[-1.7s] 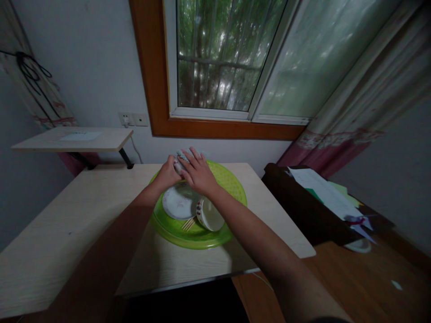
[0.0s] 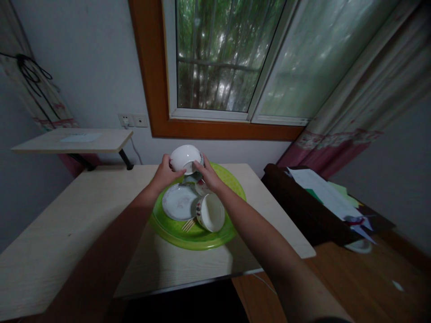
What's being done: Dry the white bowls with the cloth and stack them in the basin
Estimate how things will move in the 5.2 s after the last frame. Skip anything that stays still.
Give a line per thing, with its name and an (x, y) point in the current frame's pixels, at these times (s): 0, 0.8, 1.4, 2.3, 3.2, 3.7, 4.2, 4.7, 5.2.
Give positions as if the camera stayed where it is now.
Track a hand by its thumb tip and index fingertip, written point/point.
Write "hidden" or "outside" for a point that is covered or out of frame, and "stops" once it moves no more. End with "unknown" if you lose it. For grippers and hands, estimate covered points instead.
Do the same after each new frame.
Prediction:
white bowl with red and black print: (186, 159) (185, 161) (182, 163) (184, 162) (184, 160) (183, 160) (181, 165) (184, 161) (179, 165)
gray-blue cloth: (199, 170) (200, 160) (191, 158) (198, 157) (197, 159) (194, 160) (187, 159) (198, 169) (185, 161)
right hand: (196, 162)/(198, 150) (192, 167)/(197, 149) (186, 168)/(186, 151) (194, 162)/(194, 150) (193, 164)/(195, 151) (192, 164)/(193, 150) (186, 170)/(182, 156) (200, 159)/(197, 149) (185, 171)/(181, 157)

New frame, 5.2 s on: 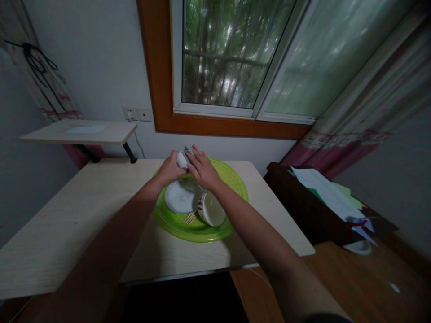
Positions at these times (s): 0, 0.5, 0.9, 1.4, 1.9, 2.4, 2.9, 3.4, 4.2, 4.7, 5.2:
white bowl with red and black print: (182, 160) (187, 154) (190, 155) (190, 157) (187, 158) (187, 158) (183, 162) (189, 157) (188, 158) (182, 162) (189, 157)
gray-blue cloth: (189, 155) (199, 165) (205, 160) (204, 158) (198, 156) (198, 154) (192, 154) (200, 165) (200, 160) (189, 154) (201, 163)
right hand: (188, 165)/(184, 151) (198, 158)/(202, 144) (194, 161)/(203, 144) (193, 165)/(201, 145) (192, 164)/(196, 146) (198, 157)/(195, 146) (188, 166)/(183, 153) (201, 155)/(200, 147) (200, 156)/(199, 146) (184, 170)/(181, 154) (203, 154)/(201, 146)

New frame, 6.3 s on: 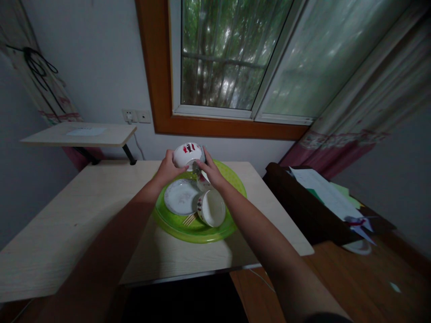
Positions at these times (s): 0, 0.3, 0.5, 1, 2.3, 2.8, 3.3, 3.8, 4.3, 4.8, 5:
white bowl with red and black print: (189, 155) (189, 155) (190, 158) (188, 158) (182, 163) (189, 159) (189, 159) (184, 159) (188, 158) stops
gray-blue cloth: (199, 168) (205, 162) (204, 159) (201, 158) (190, 155) (201, 159) (203, 160) (193, 155) (201, 158) stops
right hand: (197, 160)/(202, 145) (193, 164)/(203, 146) (193, 166)/(201, 146) (192, 168)/(198, 146) (186, 168)/(182, 155) (197, 160)/(200, 147) (193, 165)/(201, 147) (187, 169)/(188, 151) (195, 165)/(199, 147) stops

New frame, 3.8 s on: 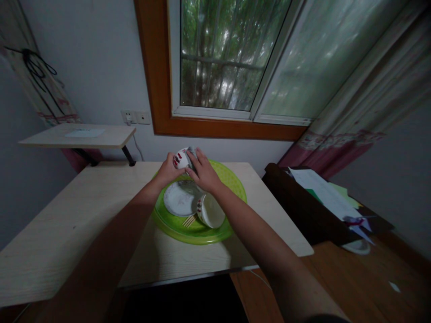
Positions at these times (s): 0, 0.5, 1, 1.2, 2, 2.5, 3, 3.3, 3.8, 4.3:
gray-blue cloth: (192, 156) (201, 159) (204, 161) (204, 160) (192, 155) (205, 160) (204, 164) (200, 167) (194, 170) (189, 172)
left hand: (186, 169)/(177, 160) (186, 167)/(177, 159) (186, 167)/(178, 154) (187, 169)/(179, 154) (188, 171)/(180, 160) (187, 166)/(180, 155) (184, 167)/(180, 150) (178, 161)/(174, 149) (174, 159)/(167, 152) (174, 159)/(166, 154)
right hand: (187, 170)/(187, 152) (194, 166)/(198, 148) (194, 165)/(201, 148) (194, 165)/(201, 147) (189, 167)/(187, 151) (198, 160)/(202, 148) (200, 159)/(200, 151) (198, 160)/(196, 153) (193, 165)/(189, 158) (189, 168)/(183, 163)

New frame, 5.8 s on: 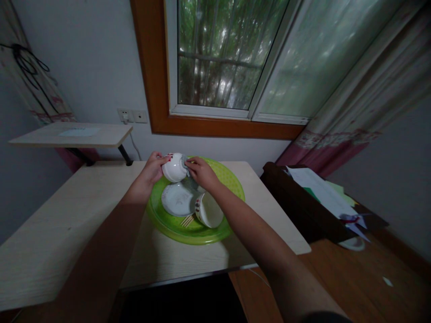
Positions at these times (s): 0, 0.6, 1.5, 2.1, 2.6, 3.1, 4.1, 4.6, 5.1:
white bowl with red and black print: (174, 167) (175, 165) (174, 164) (174, 164) (175, 162) (174, 161) (176, 165) (178, 162) (184, 160)
left hand: (172, 158)/(163, 155) (170, 157)/(161, 155) (170, 157)/(161, 155) (170, 156)/(160, 155) (169, 155)/(159, 154) (168, 154)/(159, 152) (175, 159)/(166, 156) (170, 157)/(160, 154) (176, 159)/(171, 151)
right hand: (187, 169)/(181, 164) (189, 168)/(185, 164) (185, 169)/(181, 160) (186, 168)/(182, 158) (185, 169)/(181, 159) (183, 172)/(180, 161) (183, 169)/(182, 154) (189, 163)/(188, 157) (193, 161)/(198, 148)

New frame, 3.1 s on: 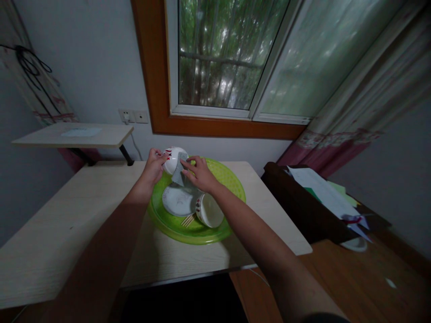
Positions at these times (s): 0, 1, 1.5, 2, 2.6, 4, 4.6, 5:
white bowl with red and black print: (175, 161) (177, 165) (178, 162) (185, 160) stops
gray-blue cloth: (181, 170) (183, 167) (190, 167) (195, 167) (194, 164) (202, 164) (191, 164) (201, 174)
left hand: (169, 154)/(160, 152) (175, 159)/(166, 156) (170, 157)/(161, 154) (176, 159)/(172, 151) (186, 170)/(177, 154) stops
right hand: (183, 172)/(180, 161) (184, 169)/(183, 154) (190, 163)/(189, 157) (193, 161)/(198, 148) (192, 166)/(194, 147) (205, 155)/(210, 150) (189, 163)/(184, 158) (202, 157)/(200, 157)

